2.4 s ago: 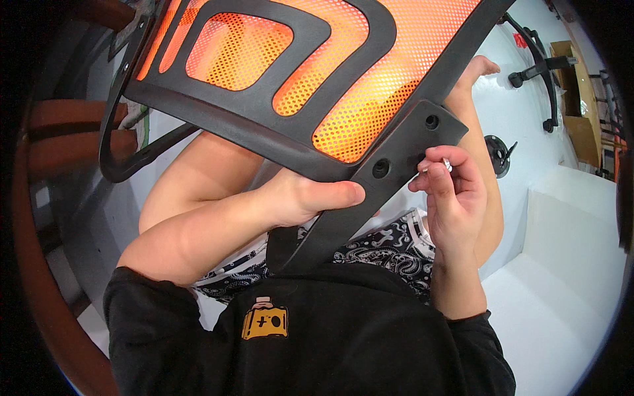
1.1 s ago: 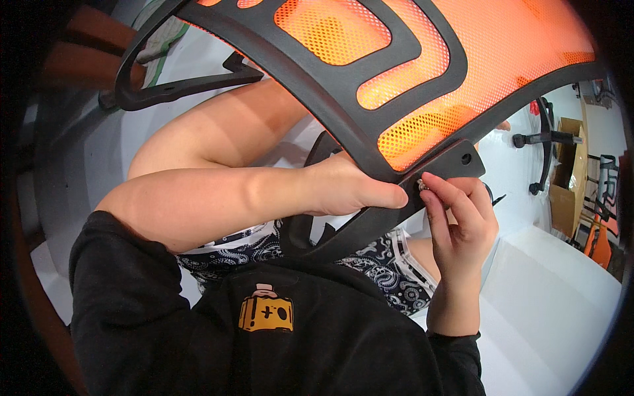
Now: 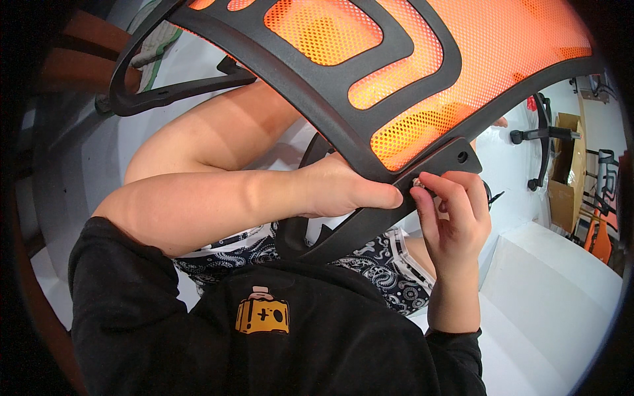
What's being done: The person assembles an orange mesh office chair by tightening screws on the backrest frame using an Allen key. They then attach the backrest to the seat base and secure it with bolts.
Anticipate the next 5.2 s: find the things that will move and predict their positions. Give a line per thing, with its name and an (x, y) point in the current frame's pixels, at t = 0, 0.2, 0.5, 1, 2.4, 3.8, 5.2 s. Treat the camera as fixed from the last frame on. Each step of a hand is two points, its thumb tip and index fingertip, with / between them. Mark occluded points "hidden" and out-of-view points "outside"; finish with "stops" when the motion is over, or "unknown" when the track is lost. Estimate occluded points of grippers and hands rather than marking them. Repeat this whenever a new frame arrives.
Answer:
orange mesh chair backrest: (411, 54) (412, 56) (411, 57) (409, 58) (404, 57) stops
black plastic armrest: (381, 213) (382, 214) (382, 214) (381, 214) (381, 209) (379, 203) (370, 202)
left hand: (396, 201)/(412, 175) (398, 202)/(414, 176) (400, 200)/(419, 174) (398, 202)/(419, 173) (398, 196)/(416, 166) (382, 189)/(398, 166) (378, 182)/(387, 171)
right hand: (414, 193)/(426, 181) (412, 192)/(429, 188) (409, 188)/(423, 176) (411, 192)/(423, 177) (414, 192)/(419, 174) (405, 188)/(423, 175) (395, 181)/(432, 174)

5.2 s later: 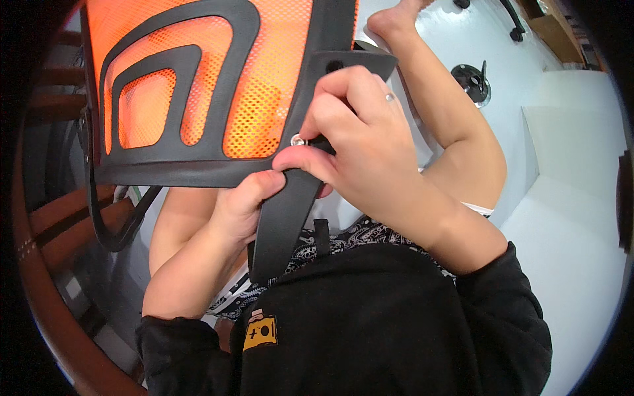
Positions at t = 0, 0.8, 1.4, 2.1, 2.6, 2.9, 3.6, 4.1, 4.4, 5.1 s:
orange mesh chair backrest: (208, 69) (208, 57) (222, 9) (227, 30) (233, 31) (232, 26) (234, 25) (242, 41) (236, 48) (233, 74)
black plastic armrest: (294, 193) (300, 161) (314, 165) (315, 181) (323, 175) (326, 172) (327, 170) (319, 157) (316, 160) (323, 165)
silver screw: (298, 142) (294, 144) (307, 159) (310, 182) (319, 172) (322, 167) (323, 164) (309, 157) (311, 155) (321, 150)
silver screw: hidden hidden (419, 73) (362, 73) (352, 97) (350, 92) (351, 96) (344, 87) (346, 83) (353, 77)
silver Allen key: hidden (360, 136) hidden hidden hidden hidden hidden hidden hidden (374, 83)
left hand: (275, 177)/(303, 149) (278, 175)/(313, 137) (285, 170)/(318, 142) (300, 193)/(314, 158) (304, 185)/(321, 151) (306, 180)/(324, 148) (304, 175)/(320, 144) (304, 165)/(319, 134) (302, 168)/(318, 131) (299, 167)/(316, 126)
right hand: (284, 167)/(312, 131) (300, 213)/(301, 210) (419, 92)/(414, 69) (370, 94)/(367, 70) (363, 124)/(356, 95) (357, 116)/(356, 92) (361, 106)/(365, 87) (374, 144)/(372, 137) (373, 137)/(372, 132) (393, 84)/(382, 68)

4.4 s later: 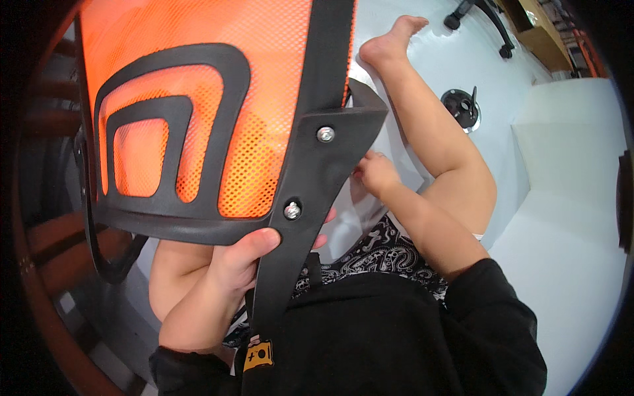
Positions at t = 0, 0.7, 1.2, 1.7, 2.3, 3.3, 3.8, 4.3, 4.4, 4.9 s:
orange mesh chair backrest: (213, 99) (212, 126) (213, 131) (210, 130) (211, 130) (212, 129) stops
silver screw: (292, 211) (301, 207) (304, 210) (305, 210) (302, 211) (304, 211) (303, 208) stops
silver Allen key: hidden (355, 133) (356, 135) (335, 166) (341, 124) (351, 125) (314, 151) (360, 130) (363, 137) (354, 144)
right hand: (361, 171)/(360, 166) (376, 133)/(362, 119) (370, 142)/(355, 128) (361, 162)/(337, 154) (353, 109)/(326, 96) (356, 114)/(347, 101) (295, 161)/(307, 130) (370, 133)/(365, 111) (374, 158)/(366, 133) (314, 114)/(298, 88)

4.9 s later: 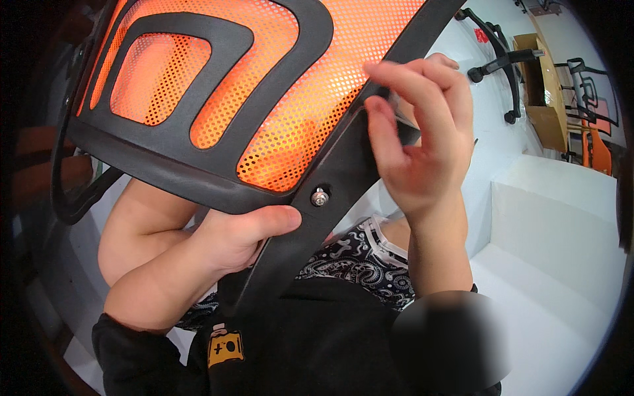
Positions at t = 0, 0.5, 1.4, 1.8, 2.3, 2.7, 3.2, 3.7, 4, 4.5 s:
silver Allen key: (386, 153) (377, 158) (388, 134) (372, 156) (364, 161) (354, 157) (361, 96) (390, 111) (386, 129) (393, 137)
right hand: (367, 111)/(375, 82) (371, 208)/(388, 171) (407, 100)/(400, 85) (374, 171)/(406, 125) (361, 158)/(370, 136) (350, 157)/(370, 138) (363, 110)/(354, 75) (382, 130)/(380, 91) (405, 143)/(389, 106) (390, 150)/(426, 131)

